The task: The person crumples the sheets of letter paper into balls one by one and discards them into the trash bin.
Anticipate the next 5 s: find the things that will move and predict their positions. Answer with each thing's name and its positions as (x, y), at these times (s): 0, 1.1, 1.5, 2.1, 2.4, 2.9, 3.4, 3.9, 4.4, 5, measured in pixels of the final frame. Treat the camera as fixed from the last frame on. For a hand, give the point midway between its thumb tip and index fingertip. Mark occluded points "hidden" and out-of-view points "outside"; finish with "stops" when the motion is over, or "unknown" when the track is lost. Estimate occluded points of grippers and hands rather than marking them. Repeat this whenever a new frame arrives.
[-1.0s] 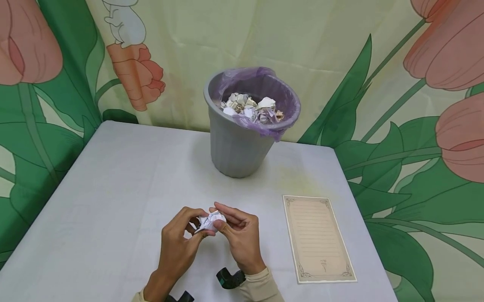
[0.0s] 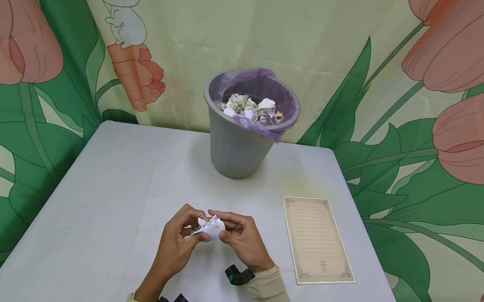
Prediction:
crumpled white letter paper: (212, 226) (208, 233) (205, 231) (203, 231) (204, 230) (209, 228) (215, 220) (219, 216) (215, 221) (211, 222)
left hand: (212, 229) (209, 233) (207, 230) (203, 228) (205, 227) (209, 227) (216, 219) (212, 218) (213, 217) (209, 219)
right hand: (216, 222) (215, 231) (210, 228) (206, 229) (206, 229) (211, 226) (221, 217) (223, 215) (216, 220) (211, 222)

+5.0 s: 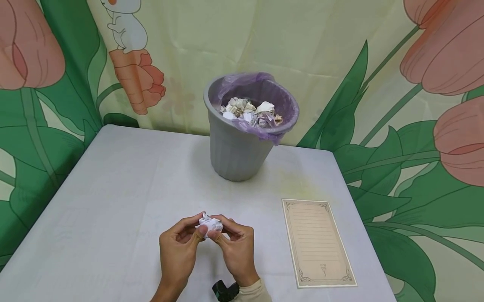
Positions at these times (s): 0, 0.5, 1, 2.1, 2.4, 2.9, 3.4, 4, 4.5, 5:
crumpled white letter paper: (210, 225) (208, 225) (206, 227) (212, 232) (212, 233) (212, 235) (211, 238) (207, 238) (203, 241) (207, 240)
left hand: (208, 221) (206, 223) (204, 223) (216, 235) (218, 237) (218, 239) (217, 239) (214, 238) (211, 239) (215, 245)
right hand: (211, 225) (210, 224) (208, 225) (214, 227) (213, 227) (216, 229) (214, 232) stops

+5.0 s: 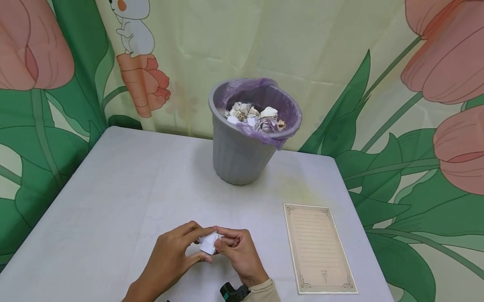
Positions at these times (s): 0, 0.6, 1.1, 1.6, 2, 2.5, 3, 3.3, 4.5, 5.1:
crumpled white letter paper: (209, 242) (207, 240) (208, 238) (214, 238) (216, 235) (216, 229) (218, 228) (218, 227) (217, 233) (213, 236)
left hand: (217, 247) (214, 244) (213, 242) (220, 242) (219, 237) (219, 230) (219, 231) (216, 227) (215, 233) (210, 235)
right hand: (213, 236) (208, 234) (209, 233) (215, 232) (215, 230) (218, 225) (221, 222) (220, 220) (220, 226) (215, 230)

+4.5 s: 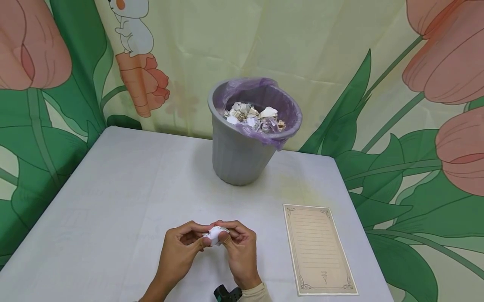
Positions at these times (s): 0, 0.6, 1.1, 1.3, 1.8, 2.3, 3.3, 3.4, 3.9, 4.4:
crumpled white letter paper: (216, 235) (212, 237) (209, 242) (209, 245) (209, 247) (209, 248) (214, 229) (214, 228) (216, 230) (217, 232)
left hand: (214, 235) (209, 236) (206, 241) (205, 243) (212, 243) (210, 248) (216, 237) stops
right hand: (219, 228) (214, 231) (211, 237) (211, 241) (210, 242) (211, 244) (217, 225) (217, 224) (216, 227) (215, 230)

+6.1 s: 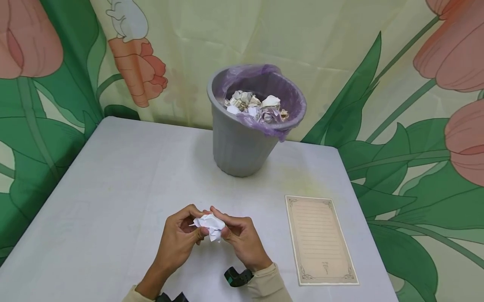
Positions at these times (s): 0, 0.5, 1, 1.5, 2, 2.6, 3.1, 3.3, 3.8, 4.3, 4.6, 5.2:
crumpled white letter paper: (211, 225) (212, 225) (214, 222) (215, 225) (220, 230) (217, 224) (214, 221) (210, 221) (215, 225) (214, 219) (220, 219) (215, 217)
left hand: (212, 226) (216, 225) (220, 223) (219, 223) (224, 230) (220, 222) (220, 222) (217, 221) (220, 225) (212, 219) (219, 221) (218, 219)

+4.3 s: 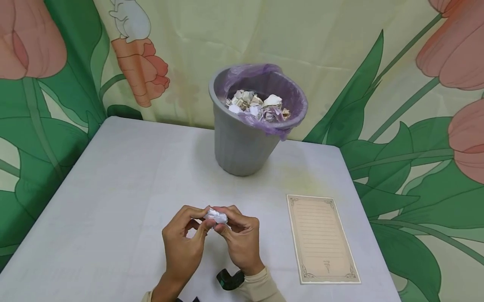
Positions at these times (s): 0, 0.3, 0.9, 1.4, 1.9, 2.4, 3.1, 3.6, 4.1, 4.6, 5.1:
crumpled white letter paper: (216, 217) (222, 217) (217, 215) (221, 220) (223, 218) (220, 216) (228, 208) (234, 209) (241, 193) (246, 175) (256, 152)
left hand: (214, 217) (221, 219) (220, 218) (221, 216) (225, 219) (223, 222) (228, 210) (234, 211) (241, 195) (244, 178) (255, 154)
right hand: (215, 218) (219, 215) (222, 212) (221, 217) (225, 215) (221, 213) (233, 207) (241, 212) (248, 196) (255, 180) (266, 157)

